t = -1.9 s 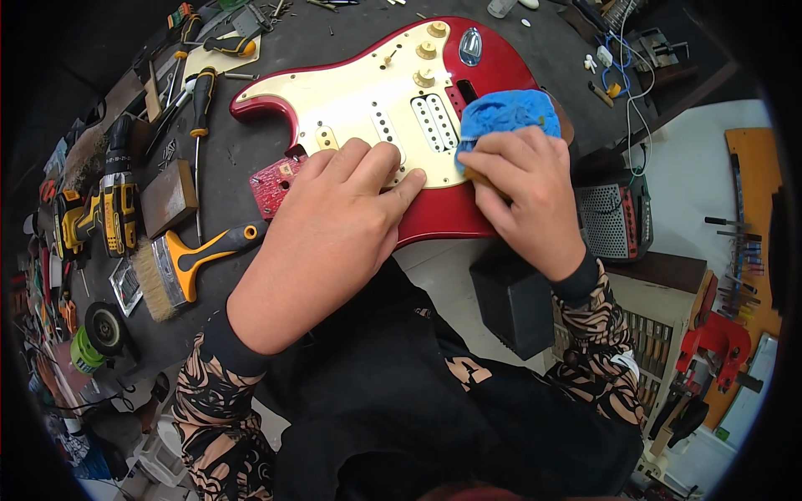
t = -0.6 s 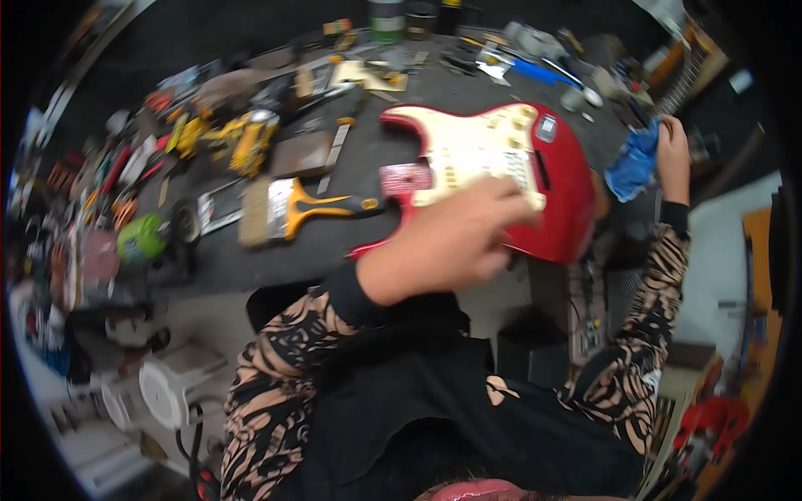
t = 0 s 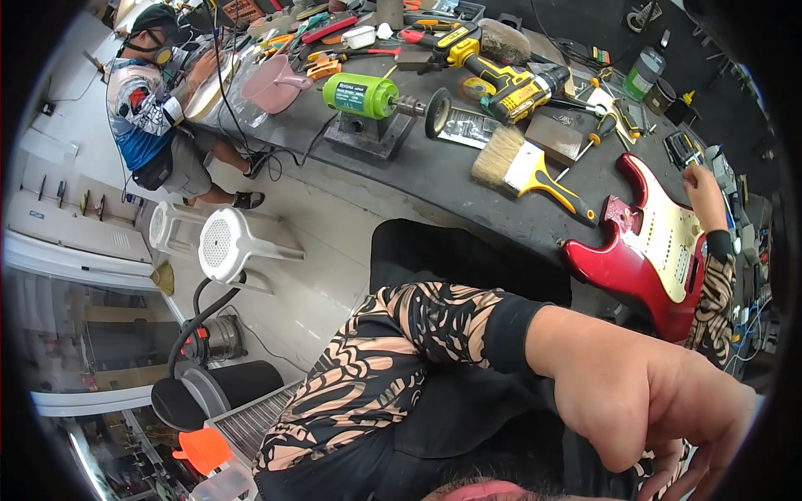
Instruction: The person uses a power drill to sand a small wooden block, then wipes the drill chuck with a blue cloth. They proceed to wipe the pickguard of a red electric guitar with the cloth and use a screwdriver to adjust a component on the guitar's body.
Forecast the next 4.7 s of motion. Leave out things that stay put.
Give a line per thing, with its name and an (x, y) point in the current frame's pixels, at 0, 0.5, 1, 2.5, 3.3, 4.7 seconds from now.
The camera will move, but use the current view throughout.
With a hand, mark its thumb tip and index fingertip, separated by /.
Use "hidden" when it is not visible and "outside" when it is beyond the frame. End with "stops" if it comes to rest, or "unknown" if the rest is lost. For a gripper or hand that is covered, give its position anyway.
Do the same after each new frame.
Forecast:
long black and yellow screwdriver: (597, 135) (597, 135) (597, 135) (638, 82) (636, 105) (731, 261)
right hand: (690, 184)/(691, 174) (674, 188)/(670, 172) (665, 175)/(667, 169) (667, 235)/(656, 224) (667, 245)/(658, 231) (678, 283)/(681, 284)

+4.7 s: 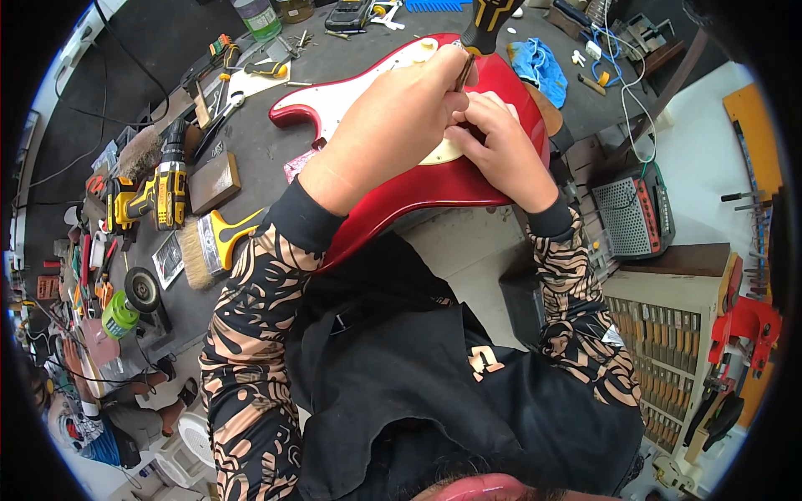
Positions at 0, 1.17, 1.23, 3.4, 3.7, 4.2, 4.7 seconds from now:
long black and yellow screwdriver: (479, 40) (477, 59) (475, 60) hidden hidden (575, 83) (567, 70)
left hand: (453, 95)/(455, 82) (455, 107)/(471, 99) (456, 108)/(474, 101) (278, 329)/(274, 320) (298, 315)/(299, 306) (342, 321)/(344, 308) (357, 293)/(356, 273)
right hand: (451, 132)/(457, 127) (524, 68)/outside (530, 49)/outside (639, 59)/(631, 50) (599, 120)/(596, 107) (581, 116)/(573, 93) (565, 75)/(571, 60)

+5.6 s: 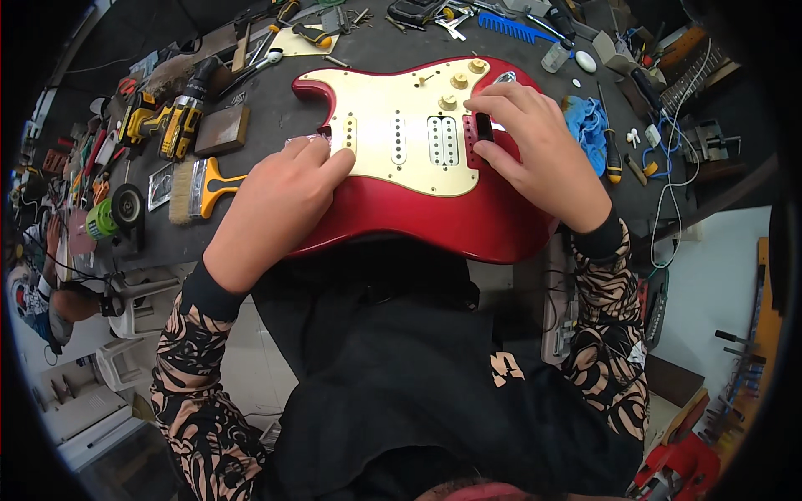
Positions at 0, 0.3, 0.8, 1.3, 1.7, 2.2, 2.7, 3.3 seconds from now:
cream guitar pickguard with pickups: (401, 128) (401, 128) (395, 127) (403, 142) (448, 136) (462, 120) (428, 71) (469, 103)
left hand: (321, 180)/(332, 167) (322, 180)/(334, 159) (332, 174)/(334, 156) (330, 163)/(327, 149) (332, 144)/(321, 139) (339, 143)/(330, 119) (413, 131)/(445, 106) (410, 125)/(448, 105)
right hand: (486, 146)/(479, 109) (472, 200)/(474, 158) (458, 196)/(458, 158) (474, 182)/(457, 157) (481, 148)/(460, 129) (489, 132)/(472, 110) (478, 147)/(464, 113) (470, 186)/(466, 170)

